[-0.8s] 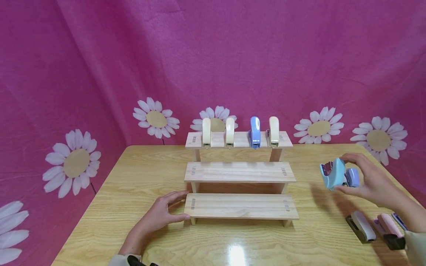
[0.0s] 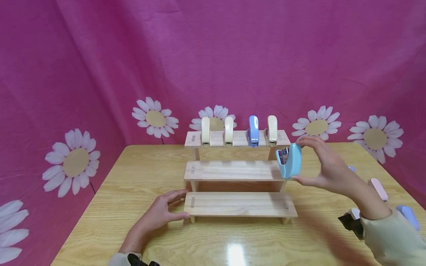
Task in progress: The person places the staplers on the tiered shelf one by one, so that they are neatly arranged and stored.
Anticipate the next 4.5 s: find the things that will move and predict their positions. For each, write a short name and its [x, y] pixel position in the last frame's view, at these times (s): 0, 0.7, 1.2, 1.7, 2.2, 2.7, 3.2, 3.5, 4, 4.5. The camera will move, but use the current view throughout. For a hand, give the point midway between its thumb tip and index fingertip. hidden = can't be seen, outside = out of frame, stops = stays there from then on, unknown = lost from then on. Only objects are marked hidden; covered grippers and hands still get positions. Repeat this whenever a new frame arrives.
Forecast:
turquoise stapler: [290, 161] [239, 166] [215, 165] [209, 167] stops
right hand: [294, 159] [242, 163] [219, 163] [211, 164] [208, 165] [211, 167] [252, 169] [287, 177] [334, 199] [354, 214]

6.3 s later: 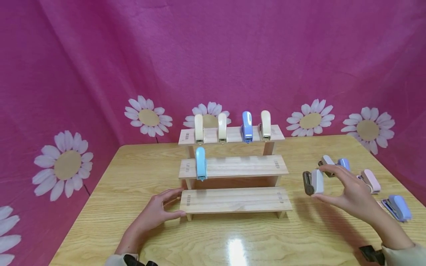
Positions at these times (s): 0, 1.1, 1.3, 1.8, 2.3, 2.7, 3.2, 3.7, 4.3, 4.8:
white and grey stapler: [314, 183] [250, 163] [242, 164] [229, 164] [226, 162] stops
right hand: [314, 182] [250, 162] [243, 163] [231, 163] [226, 161] [225, 160] [226, 159] [252, 156] [308, 168] [349, 187]

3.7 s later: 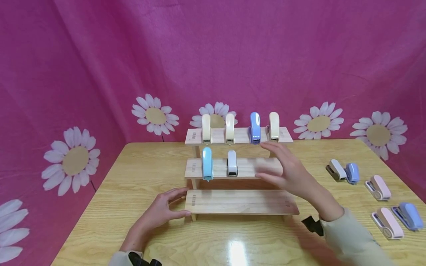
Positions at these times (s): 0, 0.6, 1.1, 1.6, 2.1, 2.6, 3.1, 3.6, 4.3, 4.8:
pink stapler: [388, 223] [388, 223] [388, 223] [388, 223] [388, 223] [391, 222] [380, 213] [361, 201] [327, 176] [299, 167]
right hand: [260, 158] [317, 172] [359, 192] [378, 212] [377, 216] [383, 220] [374, 212] [358, 201] [323, 177] [300, 166]

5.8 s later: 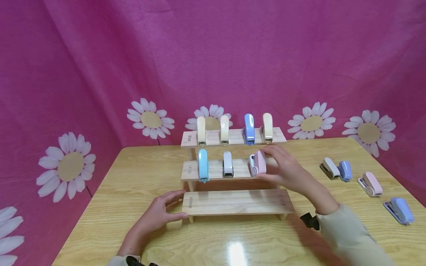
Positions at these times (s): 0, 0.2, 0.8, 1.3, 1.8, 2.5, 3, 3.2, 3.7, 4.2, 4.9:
right hand: [258, 162] [256, 162] [251, 160] [253, 159] [274, 158] [316, 158] [326, 163] [328, 165] [328, 164] [325, 168] [325, 167]

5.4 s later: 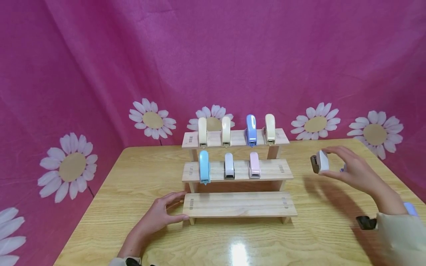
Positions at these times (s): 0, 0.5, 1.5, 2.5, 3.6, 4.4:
white and grey stapler: [320, 162] [304, 159] [276, 163] stops
right hand: [320, 162] [302, 160] [276, 163] [274, 162] [329, 162] [346, 169]

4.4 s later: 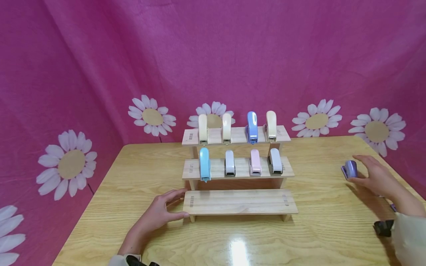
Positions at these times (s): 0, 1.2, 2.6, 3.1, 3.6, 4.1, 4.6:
small periwinkle stapler: [350, 170] [335, 168] [247, 183] [220, 196] [211, 199] stops
right hand: [347, 166] [334, 169] [249, 180] [222, 194] [212, 197] stops

